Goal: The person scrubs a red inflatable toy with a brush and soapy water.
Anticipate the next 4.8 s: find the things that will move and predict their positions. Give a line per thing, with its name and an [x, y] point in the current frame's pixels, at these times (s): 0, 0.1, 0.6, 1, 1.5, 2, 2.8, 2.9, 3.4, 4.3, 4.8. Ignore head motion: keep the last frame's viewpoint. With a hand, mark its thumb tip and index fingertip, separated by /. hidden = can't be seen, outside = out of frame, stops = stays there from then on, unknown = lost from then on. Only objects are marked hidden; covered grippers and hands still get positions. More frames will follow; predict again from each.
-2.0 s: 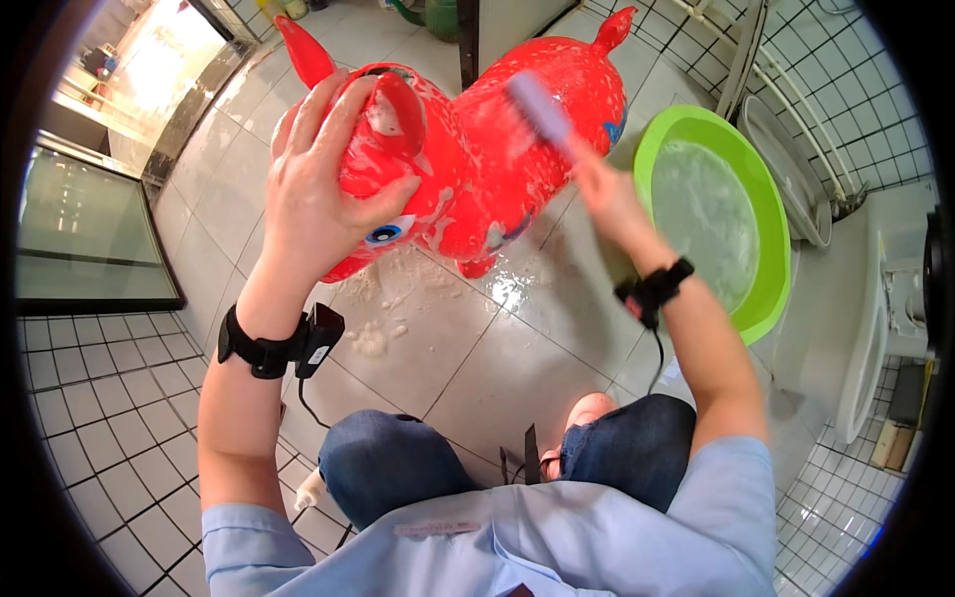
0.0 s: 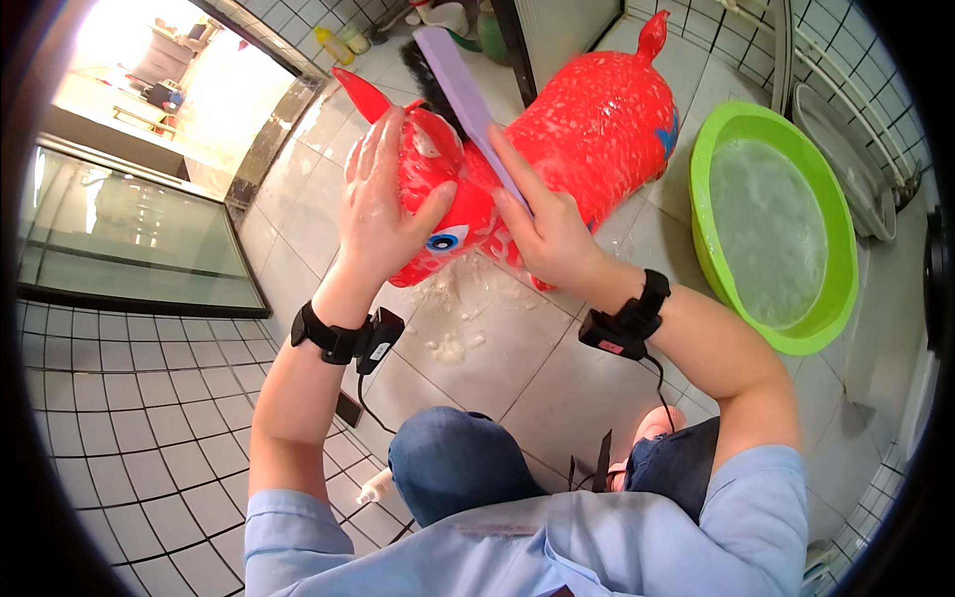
red inflatable toy horse: [515, 164] [527, 168] [514, 179] [503, 176] [517, 170] [504, 182] [496, 181] [488, 184] [493, 184] [493, 187] [482, 189]
purple scrub brush: [475, 116] [528, 162] [483, 109] [460, 96] [532, 192] [512, 160] [490, 131] [473, 115] [560, 209] [614, 204] [624, 185]
left hand: [444, 188]/[401, 114] [448, 173]/[410, 106] [411, 90]/[418, 122] [393, 85]/[419, 131] [410, 82]/[435, 114] [405, 82]/[429, 105] [398, 86]/[425, 101] [393, 94]/[419, 107] [405, 91]/[434, 108] [483, 148]/[483, 115] [465, 84]/[484, 130]
right hand: [511, 215]/[510, 144] [547, 235]/[546, 173] [515, 223]/[514, 149] [503, 213]/[502, 137] [547, 245]/[536, 189] [547, 233]/[531, 177] [529, 218]/[516, 151] [524, 217]/[511, 151] [570, 258]/[562, 204] [632, 266]/[630, 230] [639, 256]/[636, 230]

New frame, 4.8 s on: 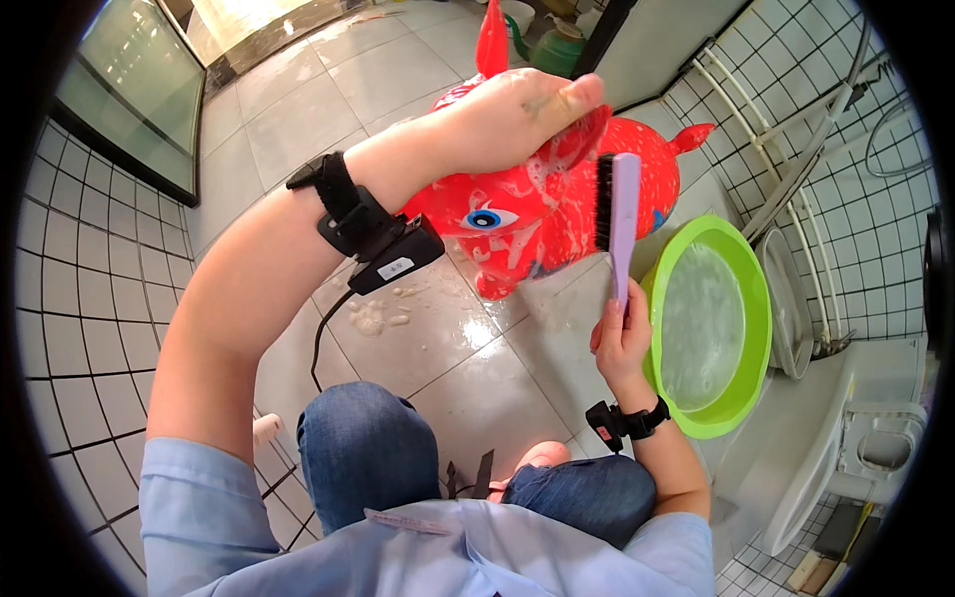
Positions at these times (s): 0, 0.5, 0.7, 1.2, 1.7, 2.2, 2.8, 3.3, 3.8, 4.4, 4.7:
red inflatable toy horse: [545, 187] [525, 191] [533, 189] [544, 184] [571, 189] [547, 182] [540, 185] [538, 183] [543, 173] [563, 171] [554, 166]
purple scrub brush: [622, 239] [570, 200] [576, 178] [594, 144] [547, 227] [575, 152] [585, 162] [569, 205] [538, 194] [538, 182] [589, 263]
left hand: [600, 99]/[567, 139] [552, 12]/[593, 133] outside/[598, 99] outside/[599, 95] outside/[606, 103] outside/[593, 98] outside/[600, 97] [543, 9]/[599, 102] [481, 184]/[446, 79] [501, 200]/[472, 75] [505, 193]/[477, 75]
right hand: [610, 302]/[613, 280] [578, 255]/[594, 230] [581, 235]/[600, 215] [563, 222]/[582, 216] [550, 260]/[563, 249] [558, 222]/[571, 210] [561, 233]/[575, 216] [554, 249]/[566, 242] [539, 254]/[547, 246] [549, 241]/[559, 231] [589, 292]/[594, 288]

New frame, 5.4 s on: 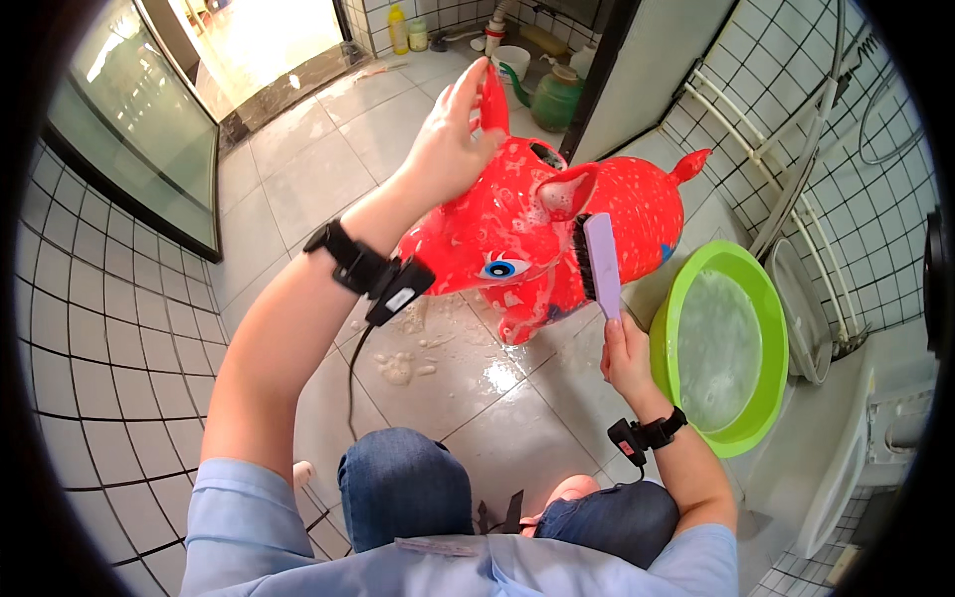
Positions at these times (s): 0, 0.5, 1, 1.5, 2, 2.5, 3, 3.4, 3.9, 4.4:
red inflatable toy horse: [552, 224] [559, 226] [563, 226] [563, 230] [557, 233] [562, 241] [570, 243] [558, 241] [559, 252] [550, 248]
purple scrub brush: [606, 281] [595, 280] [590, 274] [563, 231] [561, 267] [565, 289] [590, 252] [606, 237] [612, 337] [703, 377]
left hand: [502, 131]/[485, 70] [495, 73]/[490, 86] [502, 110]/[503, 87] [488, 171]/[459, 148] [466, 181]/[455, 148] [468, 174]/[460, 147] [483, 174]/[460, 152] [483, 168]/[462, 146] [448, 164]/[458, 147] [458, 283]/[435, 208]
right hand: [611, 320]/[601, 328] [600, 321]/[592, 334] [592, 320]/[584, 325] [575, 289]/[569, 285] [569, 300]/[557, 303] [570, 305]/[557, 326] [603, 268]/[606, 279] [617, 258]/[620, 273] [623, 364]/[629, 363] [699, 391]/[705, 381]

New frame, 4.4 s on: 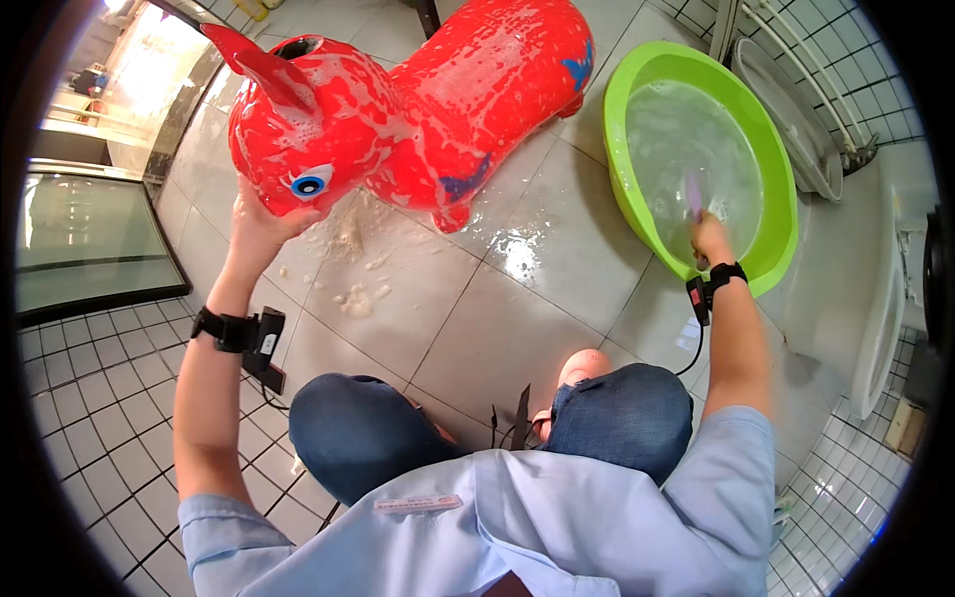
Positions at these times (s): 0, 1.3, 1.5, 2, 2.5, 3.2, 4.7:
red inflatable toy horse: [410, 119] [407, 106] [409, 104] [409, 103] [414, 95] [404, 96] [403, 97]
purple scrub brush: [695, 206] [460, 105] [576, 29] [442, 96] [446, 124] [424, 118] [310, 194]
right hand: [695, 223]/[700, 210] [500, 133]/[491, 101] [564, 67]/[569, 38] [482, 127]/[474, 95] [451, 172]/[449, 125] [442, 177]/[441, 118] [390, 203]/[336, 184]

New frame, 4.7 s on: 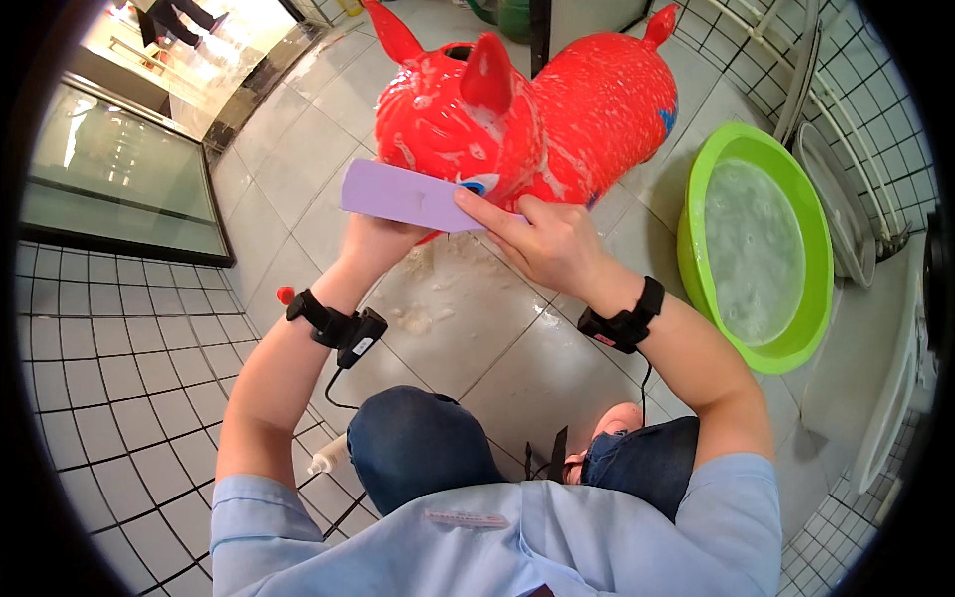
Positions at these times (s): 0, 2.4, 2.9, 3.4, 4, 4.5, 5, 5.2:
red inflatable toy horse: [530, 134] [535, 143] [532, 137] [523, 134] [497, 132] [510, 130] [478, 168] [508, 207]
purple scrub brush: [436, 204] [573, 152] [632, 122] [606, 134] [612, 87] [689, 123] [738, 115] [735, 158]
left hand: [441, 215]/[405, 161] [430, 211]/[412, 153] [429, 217]/[416, 162] [398, 197]/[391, 148] [520, 255]/[544, 203] [529, 186]/[501, 104] [420, 226]/[428, 132] [439, 239]/[475, 158]
right hand: [510, 233]/[470, 203] [597, 187]/[596, 152] [628, 162]/[635, 133] [625, 167]/[614, 130] [617, 134]/[616, 101] [696, 153]/[699, 122] [743, 136]/[726, 129] [741, 185]/[723, 186]

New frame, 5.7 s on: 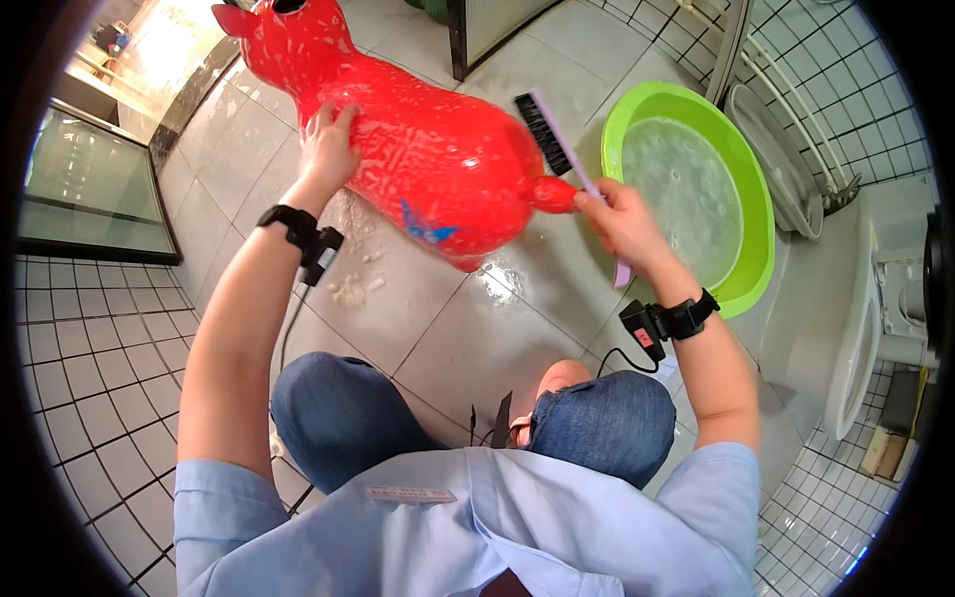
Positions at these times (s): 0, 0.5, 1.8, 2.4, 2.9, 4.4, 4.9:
red inflatable toy horse: [403, 142] [394, 142] [380, 135] [406, 151] [396, 171] [429, 155] [431, 150]
purple scrub brush: [571, 164] [595, 239] [538, 179] [513, 184] [455, 140] [533, 34] [507, 68]
left hand: [352, 142]/[363, 111] [517, 182]/[542, 194] [551, 225]/[551, 227] [431, 331]/[430, 331] [282, 317]/[287, 311] [329, 271]/[312, 197] [334, 272]/[318, 196]
right hand: [578, 194]/[579, 206] [623, 265]/[601, 231] [583, 201]/[556, 168] [542, 210]/[523, 178] [505, 171]/[464, 146] [553, 108]/[516, 52] [534, 113]/[497, 67]

